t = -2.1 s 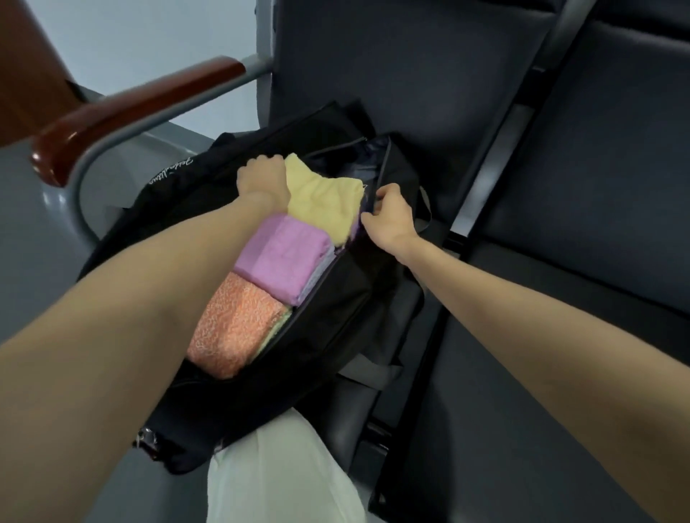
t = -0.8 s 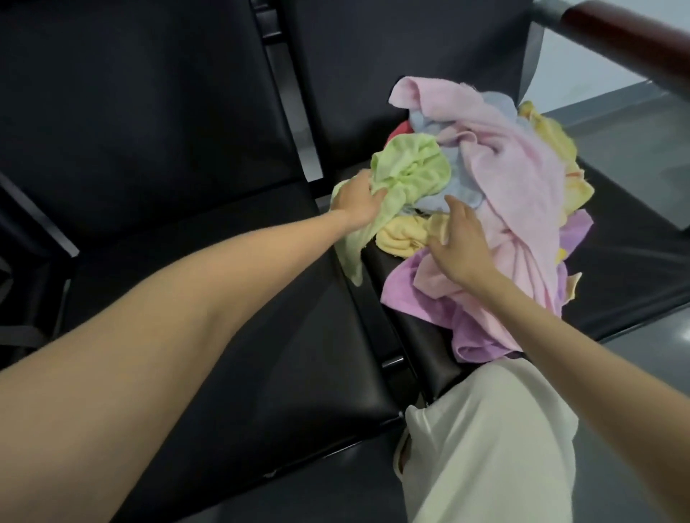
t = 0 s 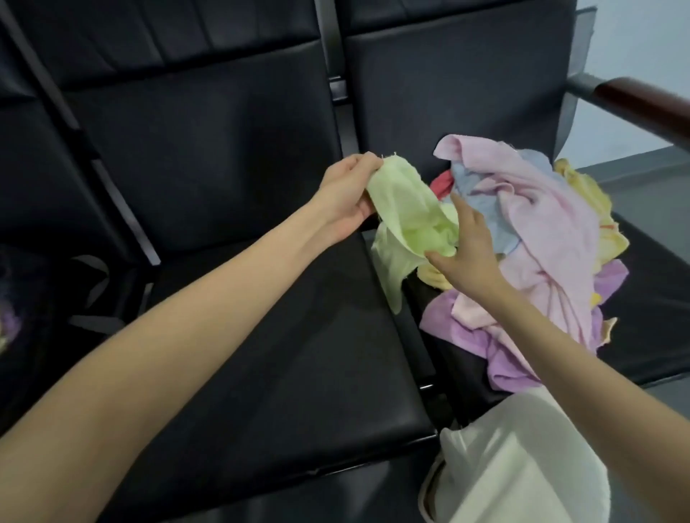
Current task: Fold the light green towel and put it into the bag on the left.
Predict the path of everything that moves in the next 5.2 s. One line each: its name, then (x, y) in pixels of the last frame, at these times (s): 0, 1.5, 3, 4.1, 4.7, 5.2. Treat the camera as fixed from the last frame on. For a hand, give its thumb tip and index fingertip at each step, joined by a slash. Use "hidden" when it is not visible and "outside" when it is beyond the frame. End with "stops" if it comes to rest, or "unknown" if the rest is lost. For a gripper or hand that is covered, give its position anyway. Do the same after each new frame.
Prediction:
light green towel: (410, 219) (211, 370) (239, 357) (265, 359) (275, 360) (281, 369)
left hand: (386, 166)/(384, 169) (105, 382)/(100, 368) (156, 379)/(154, 395) (234, 396)/(235, 399) (226, 323)/(224, 315) (256, 314)/(249, 317)
right hand: (425, 254)/(449, 201) (241, 244)/(235, 253) (263, 215)/(266, 222) (234, 414)/(244, 407) (268, 386)/(262, 385) (319, 371)/(311, 364)

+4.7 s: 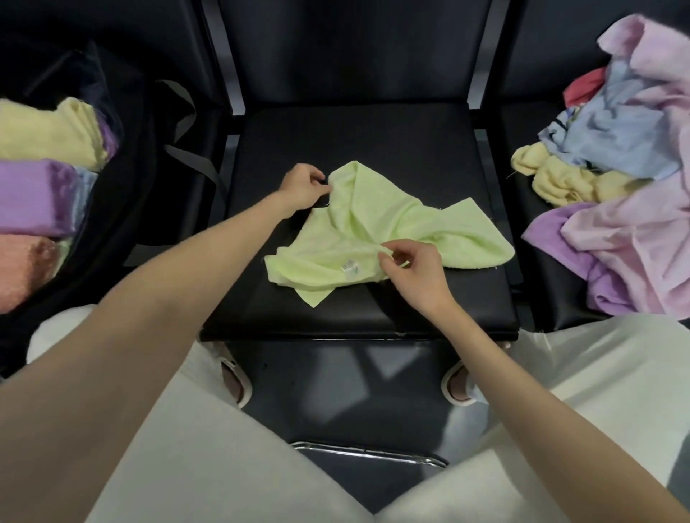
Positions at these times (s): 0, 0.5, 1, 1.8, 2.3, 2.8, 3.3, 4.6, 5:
light green towel: (379, 234) (388, 243) (404, 271) (348, 242) (353, 193) (348, 92) (345, 219) (341, 210) (372, 226)
left hand: (329, 189)/(324, 181) (361, 187)/(353, 188) (288, 218)/(276, 224) outside outside (174, 71)/(197, 66) (234, 300)/(241, 299) (398, 283)/(379, 268) (388, 304)/(371, 286)
right hand: (381, 254)/(375, 252) (443, 250)/(438, 242) (544, 239)/(523, 235) (685, 80)/(667, 49) (580, 8)/(556, 13) (530, 76)/(515, 71) (433, 280)/(428, 273) (439, 167)/(448, 169) (466, 134)/(474, 137)

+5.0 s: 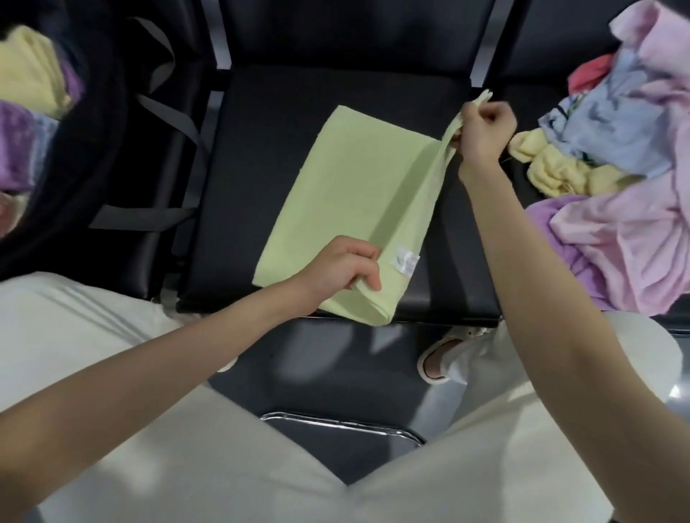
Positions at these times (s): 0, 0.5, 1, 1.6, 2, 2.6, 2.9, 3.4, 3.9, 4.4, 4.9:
light green towel: (361, 205) (348, 217) (345, 203) (340, 223) (340, 218) (340, 204) (341, 204) (337, 232) (338, 225) (336, 230) (146, 117)
left hand: (373, 288)/(357, 269) (275, 270)/(251, 271) (266, 262)/(245, 266) (277, 305)/(257, 311) (282, 270)/(282, 266) (310, 230)/(299, 212) (296, 273)/(307, 249) (286, 267)/(287, 254) (285, 201)/(267, 182) (303, 241)/(283, 242) (30, 108)/(17, 105)
right hand: (466, 113)/(473, 117) (341, 107)/(343, 112) (354, 227)/(367, 210) (357, 297)/(370, 312) (383, 292)/(379, 288) (353, 245)/(383, 218) (381, 281)/(377, 243) (381, 267)/(389, 267) (377, 211)/(399, 206) (361, 226)/(376, 228) (136, 108)/(150, 94)

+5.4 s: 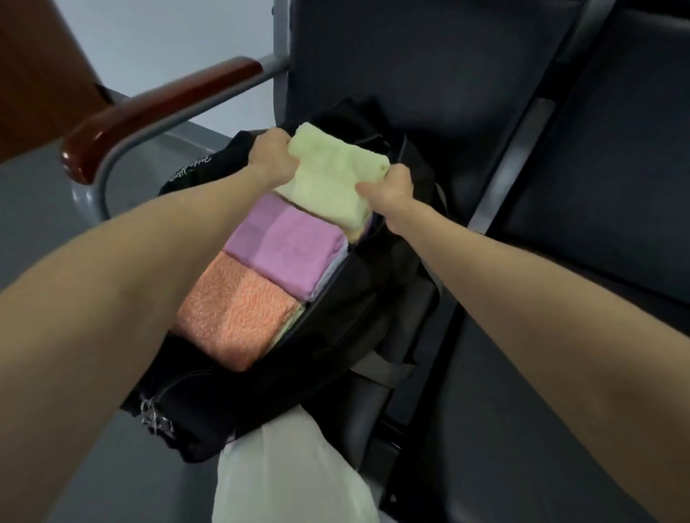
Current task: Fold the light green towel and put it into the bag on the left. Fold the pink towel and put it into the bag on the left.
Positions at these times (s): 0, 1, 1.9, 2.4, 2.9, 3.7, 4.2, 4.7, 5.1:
light green towel: (332, 176) (327, 190) stops
left hand: (285, 160)/(284, 161) (605, 309)/(601, 261) outside outside outside (499, 382)/(498, 383) (508, 368)/(480, 341) (585, 367)/(545, 343) outside
right hand: (359, 189)/(368, 179) outside outside outside outside outside outside outside outside

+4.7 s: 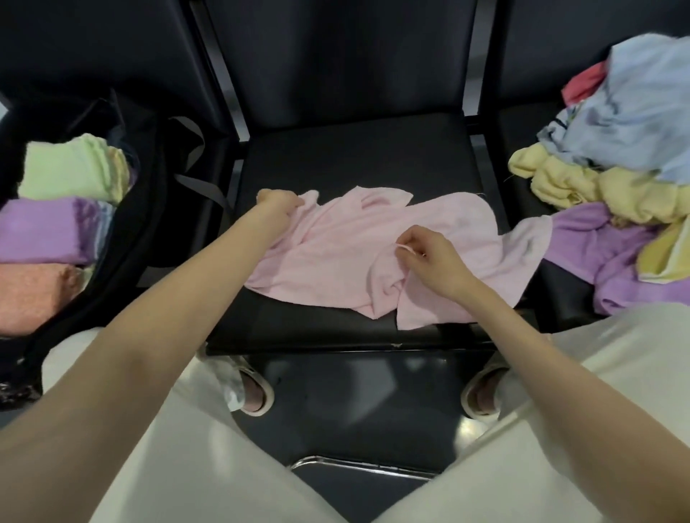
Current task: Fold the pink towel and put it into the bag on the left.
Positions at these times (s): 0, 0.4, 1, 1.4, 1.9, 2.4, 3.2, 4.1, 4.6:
pink towel: (388, 250) (404, 245) (401, 245) (403, 250) (397, 250) (362, 270) (300, 213) (314, 39) (300, 146)
left hand: (302, 194)/(286, 194) (347, 216)/(351, 214) (355, 226)/(359, 226) (368, 233)/(371, 233) (378, 246)/(387, 243) (313, 262)/(311, 255) (121, 133)/(137, 120) outside (172, 187)/(199, 187)
right hand: (398, 251)/(397, 251) (390, 321)/(419, 303) (395, 282)/(401, 281) (417, 258)/(428, 255) (393, 252)/(393, 224) (410, 195)/(412, 196) outside/(608, 4) outside (446, 191)/(453, 189)

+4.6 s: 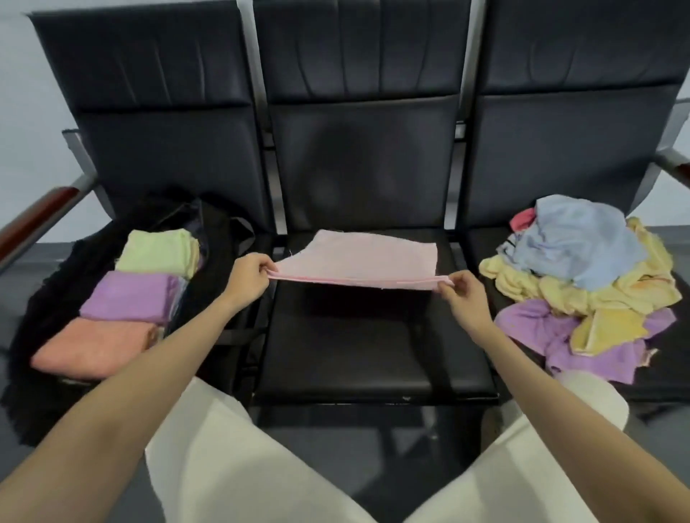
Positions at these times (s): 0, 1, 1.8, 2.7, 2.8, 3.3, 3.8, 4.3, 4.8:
pink towel: (363, 262) (357, 307) (365, 313) (354, 325) (353, 325) (355, 322) (358, 337) (360, 326) (360, 322)
left hand: (257, 275)/(274, 276) (421, 358)/(416, 359) (420, 365)/(410, 370) (320, 375)/(315, 378) (312, 378)/(308, 384) (310, 370)/(299, 370) (320, 395)/(313, 400) (327, 338)/(327, 341) (332, 337)/(331, 327)
right hand: (440, 289)/(445, 288) (430, 355)/(432, 348) (442, 274)/(449, 275) (347, 262)/(349, 265) (343, 267)/(341, 274) (387, 347)/(398, 347) (392, 393)/(397, 401) (404, 344)/(405, 345) (384, 349)/(393, 328)

